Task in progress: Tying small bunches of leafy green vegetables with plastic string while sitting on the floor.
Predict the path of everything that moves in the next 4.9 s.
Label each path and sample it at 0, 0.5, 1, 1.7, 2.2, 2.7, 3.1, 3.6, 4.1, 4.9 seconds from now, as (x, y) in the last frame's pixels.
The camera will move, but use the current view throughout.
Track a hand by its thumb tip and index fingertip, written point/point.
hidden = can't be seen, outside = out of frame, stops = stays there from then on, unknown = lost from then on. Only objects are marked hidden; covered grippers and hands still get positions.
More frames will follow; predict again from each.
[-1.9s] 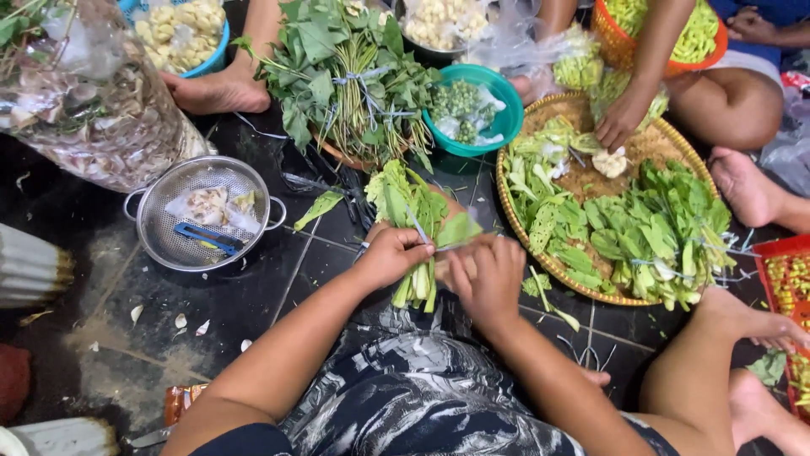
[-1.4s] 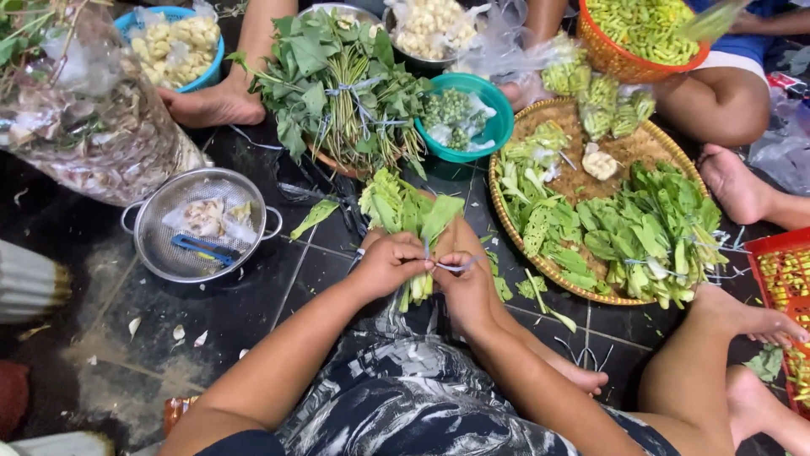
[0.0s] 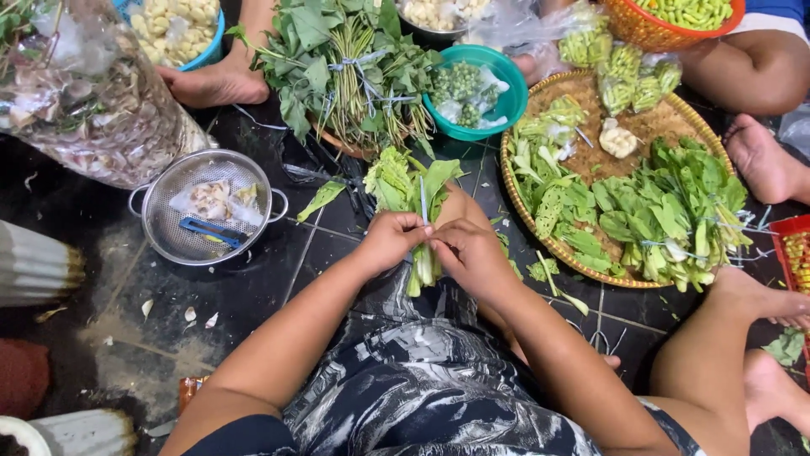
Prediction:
pale blue plastic string: (427, 222) (424, 224) (430, 222) (427, 219) (432, 232) (434, 235) (431, 246) (434, 240) (422, 231) (418, 222)
left hand: (429, 232)/(425, 239) (427, 237)/(424, 241) (428, 240)/(429, 230) (429, 229)/(424, 232) (435, 234)/(424, 238) (429, 233)/(432, 235) (420, 232)/(421, 241) (434, 253)/(429, 246) (423, 239)/(423, 240) (419, 242)/(424, 235)
right hand: (435, 247)/(429, 242) (429, 247)/(433, 243) (422, 252)/(433, 236) (432, 242)/(431, 236) (447, 251)/(451, 249) (468, 239)/(472, 239) (468, 248)/(472, 247) (463, 239)/(454, 238) (423, 249)/(425, 240) (423, 241)/(420, 245)

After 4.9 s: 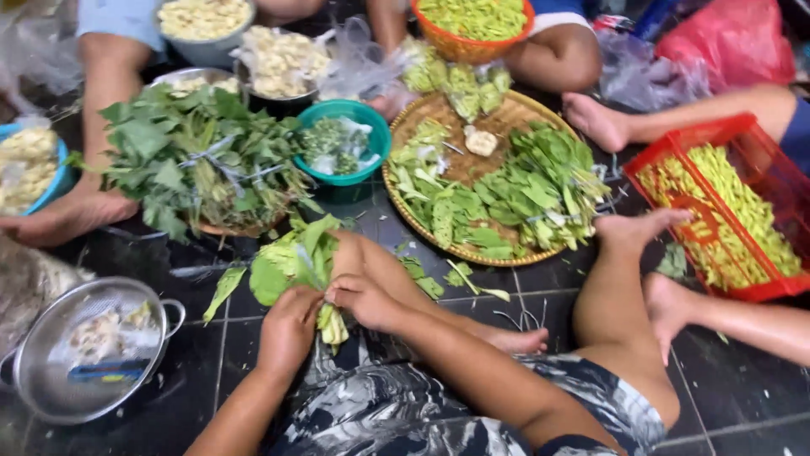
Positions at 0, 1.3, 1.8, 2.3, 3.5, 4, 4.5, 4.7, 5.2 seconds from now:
bunch of pale leafy greens: (308, 269) (435, 179) (563, 143) stops
pale blue plastic string: (316, 281) (484, 195) (581, 140) stops
bunch of green leaves with pale stalks: hidden hidden hidden hidden (455, 185) (454, 195) (458, 187) (479, 184) (454, 183)
left hand: (322, 301)/(324, 293) (413, 281)/(412, 261) (447, 247)/(445, 237) (412, 155)/(411, 155) (414, 143)/(414, 145) (415, 145)/(415, 147) (414, 145)/(415, 146) (415, 142)/(416, 144) (422, 142)/(424, 143)
right hand: (330, 297)/(328, 301) (481, 209)/(485, 197) (536, 170)/(530, 153) (470, 177)/(466, 169) (466, 165)/(448, 155) (444, 183)/(448, 177) (443, 170)/(451, 167) (467, 158)/(476, 160) (480, 138)/(483, 143)

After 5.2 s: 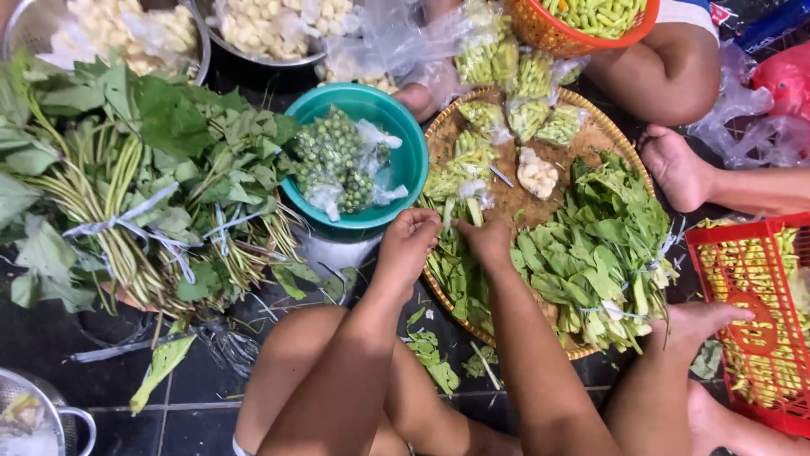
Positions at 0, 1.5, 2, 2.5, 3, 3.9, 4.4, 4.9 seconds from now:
bunch of green leaves with pale stalks: (468, 260) (537, 274) (482, 265) (531, 282) (628, 341) (711, 444) (689, 434) outside
pale blue plastic string: hidden hidden hidden hidden hidden (527, 405) (492, 355) outside
left hand: (441, 213)/(441, 207) (441, 219)/(441, 212) (438, 219)/(440, 213) (440, 223)/(442, 221) (429, 253)/(429, 251) (524, 394)/(523, 393) (486, 355)/(482, 335) outside
right hand: (521, 207)/(523, 213) (553, 228)/(556, 232) (449, 233)/(468, 227) (538, 264)/(534, 255) (647, 328)/(644, 309) outside (717, 447)/(728, 440) outside

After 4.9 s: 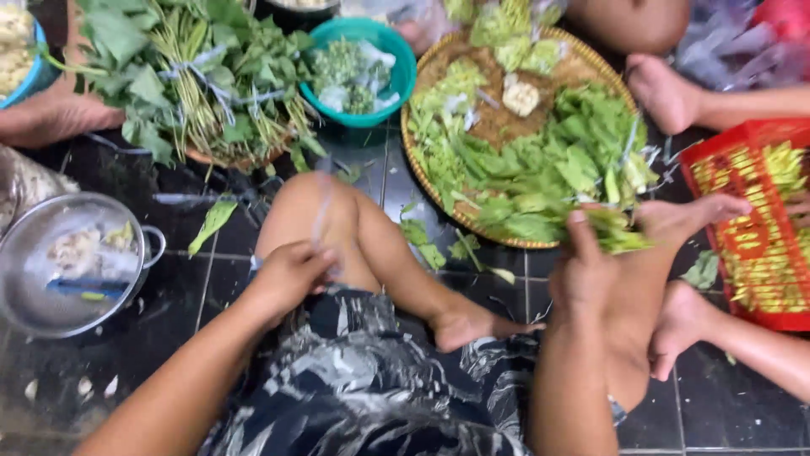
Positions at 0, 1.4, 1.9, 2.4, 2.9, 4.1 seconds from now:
bunch of green leaves with pale stalks: (570, 218) (264, 290) (269, 276) (269, 279) (287, 276) (283, 278)
pale blue plastic string: (323, 228) (293, 316) (297, 302) (299, 303) (319, 293) (315, 293)
left hand: (333, 252)/(333, 265) (242, 343)/(251, 322) (248, 324)/(253, 316) (285, 308)/(288, 306) (300, 310)/(303, 307) (294, 309)/(298, 306)
right hand: (577, 216)/(591, 212) (287, 330)/(256, 332) (295, 327)/(273, 329) (314, 340)/(277, 332) (336, 295)/(346, 283) (332, 296)/(336, 292)

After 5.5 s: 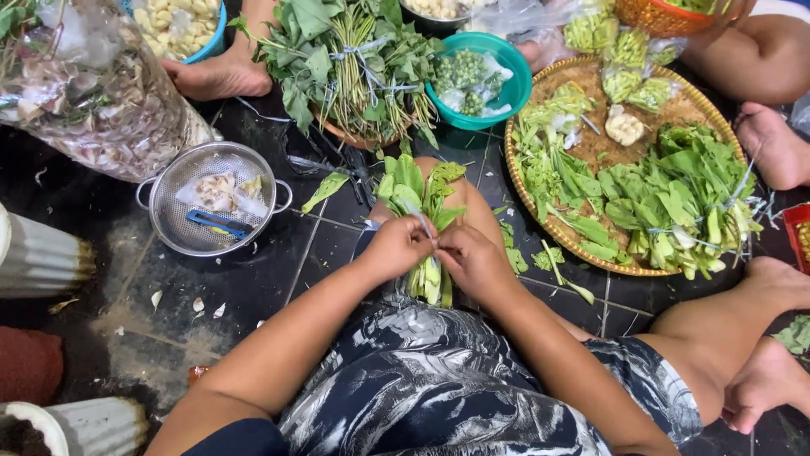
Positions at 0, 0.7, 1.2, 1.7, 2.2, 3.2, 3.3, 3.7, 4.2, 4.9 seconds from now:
bunch of green leaves with pale stalks: (423, 218) (422, 217) (423, 217) (427, 216) (422, 220) (422, 223) (421, 220) (422, 218) (423, 221) (443, 223)
pale blue plastic string: (432, 236) (423, 240) (431, 244) (439, 229) (436, 242) (432, 248) (435, 245) (437, 248) (435, 247) (488, 249)
left hand: (433, 246)/(437, 241) (433, 248)/(435, 242) (438, 253)/(436, 248) (434, 244)/(428, 227) (434, 247)/(436, 244) (423, 242)/(421, 221) (426, 244)/(429, 235) (429, 246)/(429, 243) (418, 239)/(413, 242) (484, 251)/(490, 239)
right hand: (436, 254)/(439, 244) (446, 246)/(444, 242) (455, 243)/(455, 241) (456, 241)/(455, 237) (444, 249)/(440, 236) (434, 251)/(439, 248) (433, 247)/(439, 243) (433, 249)/(438, 249) (449, 242)/(449, 243) (479, 267)/(488, 244)

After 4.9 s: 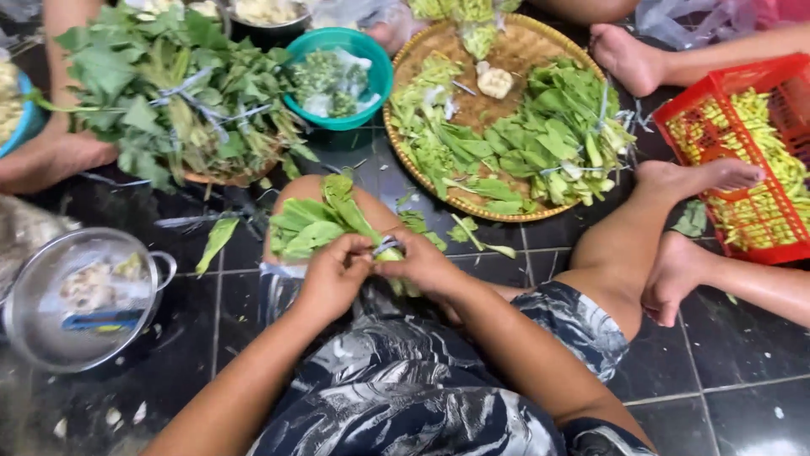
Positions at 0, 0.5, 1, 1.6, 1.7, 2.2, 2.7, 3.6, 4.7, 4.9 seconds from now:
bunch of green leaves with pale stalks: (339, 231) (588, 83) stops
pale blue plastic string: (385, 247) (603, 96) stops
small handful of leafy greens: hidden hidden (468, 149) (466, 147) (466, 148) (473, 115) (486, 112) (457, 117) (453, 133) (478, 116)
left hand: (369, 262)/(371, 247) (444, 235)/(451, 221) (418, 101)/(416, 98) (413, 80)/(413, 80) (410, 78)/(411, 78) (410, 71)/(410, 70) (408, 70)/(410, 70) (400, 65)/(402, 65) stops
right hand: (371, 276)/(376, 247) (621, 112)/(662, 69) (466, 173)/(464, 159) (452, 113)/(466, 109) (451, 116)/(465, 113) (454, 88)/(468, 95) (471, 84)/(483, 87) (442, 99)/(451, 95) (449, 130)/(459, 116) (471, 98)/(484, 90)

